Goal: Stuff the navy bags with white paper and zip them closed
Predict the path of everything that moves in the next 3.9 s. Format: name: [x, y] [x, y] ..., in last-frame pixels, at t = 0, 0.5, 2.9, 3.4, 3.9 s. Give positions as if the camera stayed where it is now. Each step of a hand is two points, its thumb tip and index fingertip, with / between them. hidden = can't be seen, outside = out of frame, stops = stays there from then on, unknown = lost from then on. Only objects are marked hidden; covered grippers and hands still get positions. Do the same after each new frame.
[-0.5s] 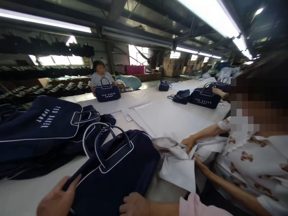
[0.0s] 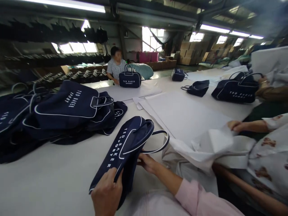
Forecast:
navy bag with white piping: [121, 157] [120, 158] hidden [125, 146] [121, 146]
left hand: [118, 169]/[116, 175] [97, 160]/[95, 167] unknown
right hand: [138, 158]/[135, 151] [139, 148]/[139, 144] unknown

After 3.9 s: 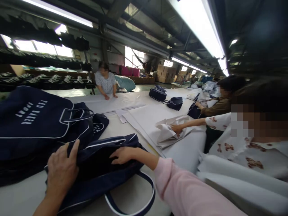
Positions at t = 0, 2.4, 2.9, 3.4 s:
navy bag with white piping: [99, 171] [117, 155] stops
right hand: [113, 166]/[109, 163] [154, 153]/[157, 164] [166, 158]/[170, 164] [208, 185]/[210, 189]

